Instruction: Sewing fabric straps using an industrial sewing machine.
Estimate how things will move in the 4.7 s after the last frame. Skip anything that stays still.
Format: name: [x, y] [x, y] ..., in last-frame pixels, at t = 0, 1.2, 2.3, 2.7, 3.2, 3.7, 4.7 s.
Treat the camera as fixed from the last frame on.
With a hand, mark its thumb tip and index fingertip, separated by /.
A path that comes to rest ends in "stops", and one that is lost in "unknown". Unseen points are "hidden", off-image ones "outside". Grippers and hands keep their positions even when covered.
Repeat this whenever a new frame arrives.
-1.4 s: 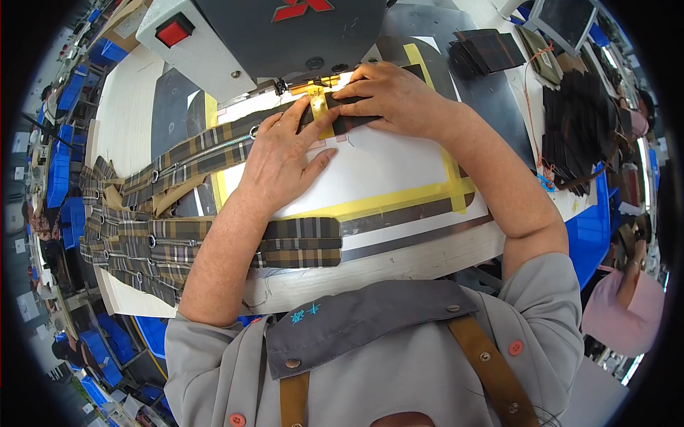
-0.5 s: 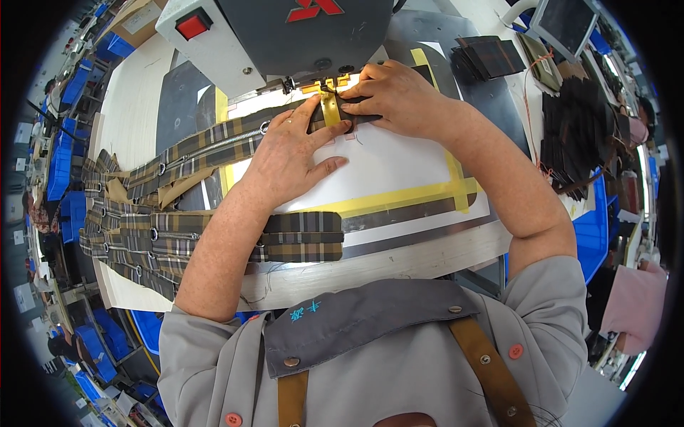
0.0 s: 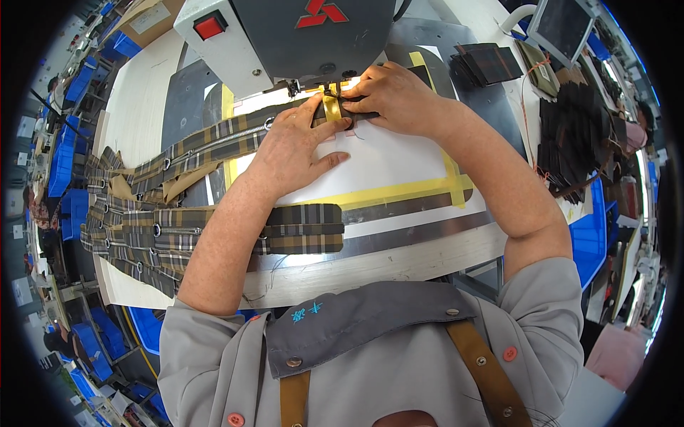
plaid zipper strap with black end panel: [240, 135] [202, 122] [42, 205] [158, 176] [184, 194] [180, 163] [195, 153]
left hand: [344, 157]/[343, 123] [285, 102]/[269, 84] unknown
right hand: [365, 117]/[348, 111] [359, 96]/[343, 86] [343, 225]/[324, 171] [310, 188]/[317, 184] [347, 173]/[359, 173] [347, 147]/[343, 130] [347, 146]/[346, 131]

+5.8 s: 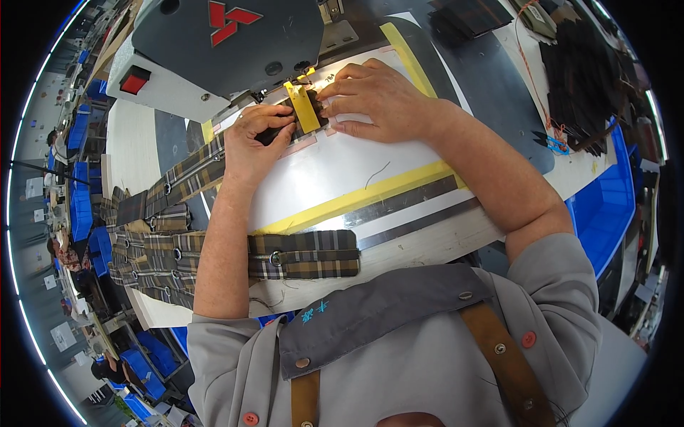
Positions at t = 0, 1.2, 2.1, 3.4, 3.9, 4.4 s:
plaid zipper strap with black end panel: [187, 177] [161, 198] [123, 145] [267, 142] [232, 182] [329, 169]
left hand: [288, 130]/[289, 120] [249, 159]/[221, 134] [104, 155]/[120, 162] [271, 145]/[254, 150] [321, 190]/[320, 179] [302, 181]/[286, 179]
right hand: [336, 129]/[333, 116] [344, 125]/[336, 113] [328, 180]/[316, 159] [366, 89]/[369, 70] [387, 104]/[362, 89] [358, 103]/[366, 74]

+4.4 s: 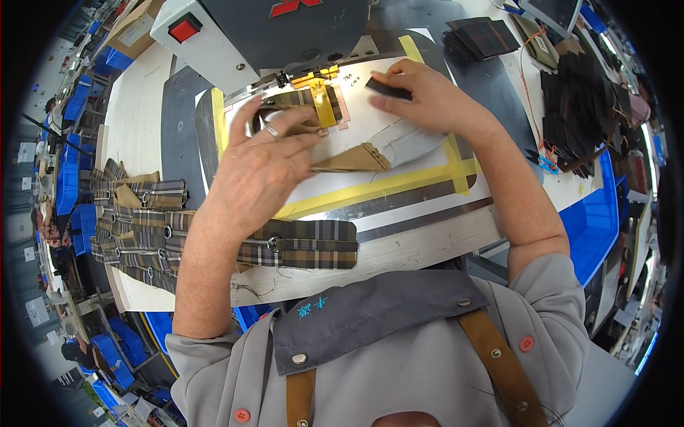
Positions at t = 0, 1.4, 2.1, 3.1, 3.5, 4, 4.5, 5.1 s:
plaid zipper strap with black end panel: [337, 160] [278, 137] [330, 148] [333, 149] [337, 149] [335, 156] [330, 144] [327, 149]
left hand: [312, 167]/[296, 163] [367, 166]/[352, 165] [353, 166]/[333, 122] [352, 175]/[333, 124] [352, 178]/[333, 126] [348, 180]/[323, 122] [350, 170]/[309, 91] [342, 172]/[337, 123]
right hand: [372, 103]/[380, 79] [366, 104]/[349, 102] [357, 105]/[344, 102] [356, 107]/[337, 97] [365, 107]/[340, 103] [362, 109]/[340, 102] stops

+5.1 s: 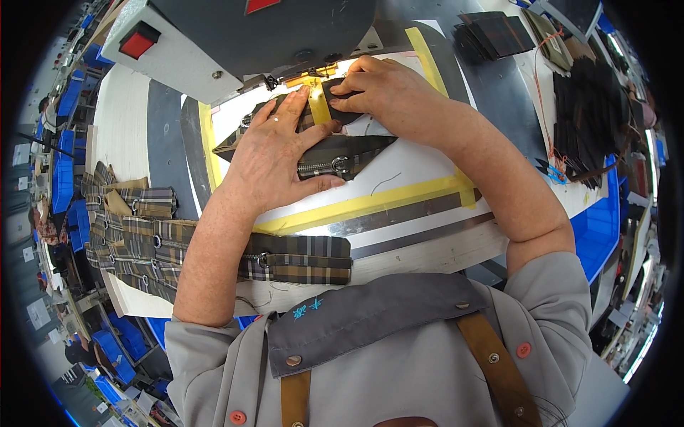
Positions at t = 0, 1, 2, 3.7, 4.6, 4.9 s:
plaid zipper strap with black end panel: [324, 155] [326, 147] [324, 114] [603, 214] hidden hidden
plaid zipper strap: [180, 243] [180, 243] [180, 243] [198, 240] [196, 228] [175, 172]
left hand: [340, 180]/[335, 125] [340, 174]/[340, 122] [329, 137]/[306, 102] [300, 255]/[268, 208] [298, 173]/[279, 181] [281, 106]/[260, 120]
right hand: [360, 109]/[336, 103] [371, 103]/[342, 97] [350, 61]/[334, 62] [634, 232]/[642, 205] [336, 163]/[332, 145] [339, 115]/[333, 108]

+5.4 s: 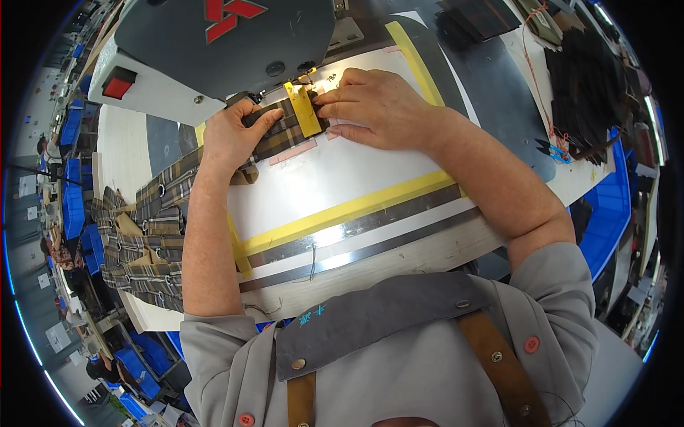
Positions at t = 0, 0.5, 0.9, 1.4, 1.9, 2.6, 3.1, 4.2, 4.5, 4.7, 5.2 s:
plaid zipper strap: [180, 179] [179, 178] [180, 177] [189, 174] [191, 173] [189, 172] [196, 171] [186, 177] [186, 176] [180, 184] [185, 180]
black fabric panel: hidden hidden hidden hidden hidden hidden hidden [484, 9] [476, 13] [477, 12] [386, 104]
left hand: [279, 113]/[262, 119] [279, 113]/[260, 121] [282, 116]/[257, 122] [284, 129]/[276, 110] [286, 134]/[286, 119] [294, 122]/[285, 114] [297, 97]/[288, 102] [289, 124]/[295, 100] [291, 125]/[291, 106] [292, 127]/[291, 108] [335, 121]/[347, 114]
right hand: [334, 134]/[327, 116] [336, 133]/[334, 118] [333, 140]/[330, 122] [335, 140]/[329, 123] [339, 134]/[334, 120] [339, 129]/[336, 119] [343, 120]/[342, 112] [451, 14]/[457, 10] [466, 32]/[475, 34] [473, 31]/[480, 36] [372, 162]/[375, 156]

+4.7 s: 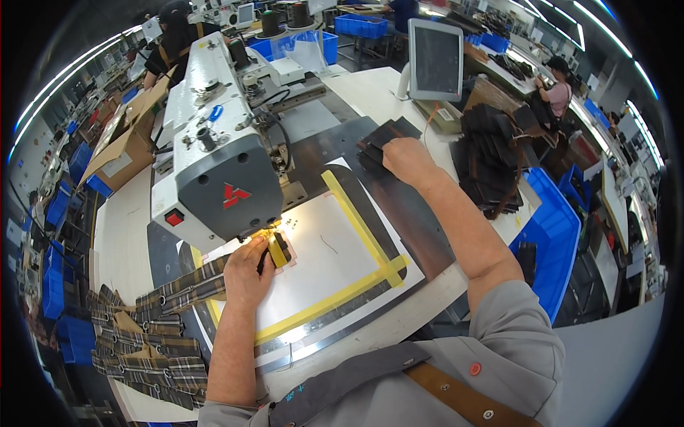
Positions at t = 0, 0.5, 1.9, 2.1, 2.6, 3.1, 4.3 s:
plaid zipper strap: [187, 291] [196, 287] [197, 283] [199, 284] [199, 285] [197, 285] [184, 267]
black fabric panel: [387, 139] [326, 234] [308, 225] [310, 226] [308, 225] [307, 223] [300, 200]
left hand: [265, 257]/[263, 243] [294, 250]/[302, 245] [291, 282]/[286, 252] [291, 283]/[286, 252] [292, 282]/[287, 251] [292, 282]/[288, 252] [290, 264]/[275, 240]
right hand: [386, 156]/[392, 158] [321, 275]/[322, 270] [306, 235]/[287, 237] [306, 232]/[287, 235] [305, 229]/[288, 235] [304, 230]/[290, 233] [294, 202]/[281, 211]

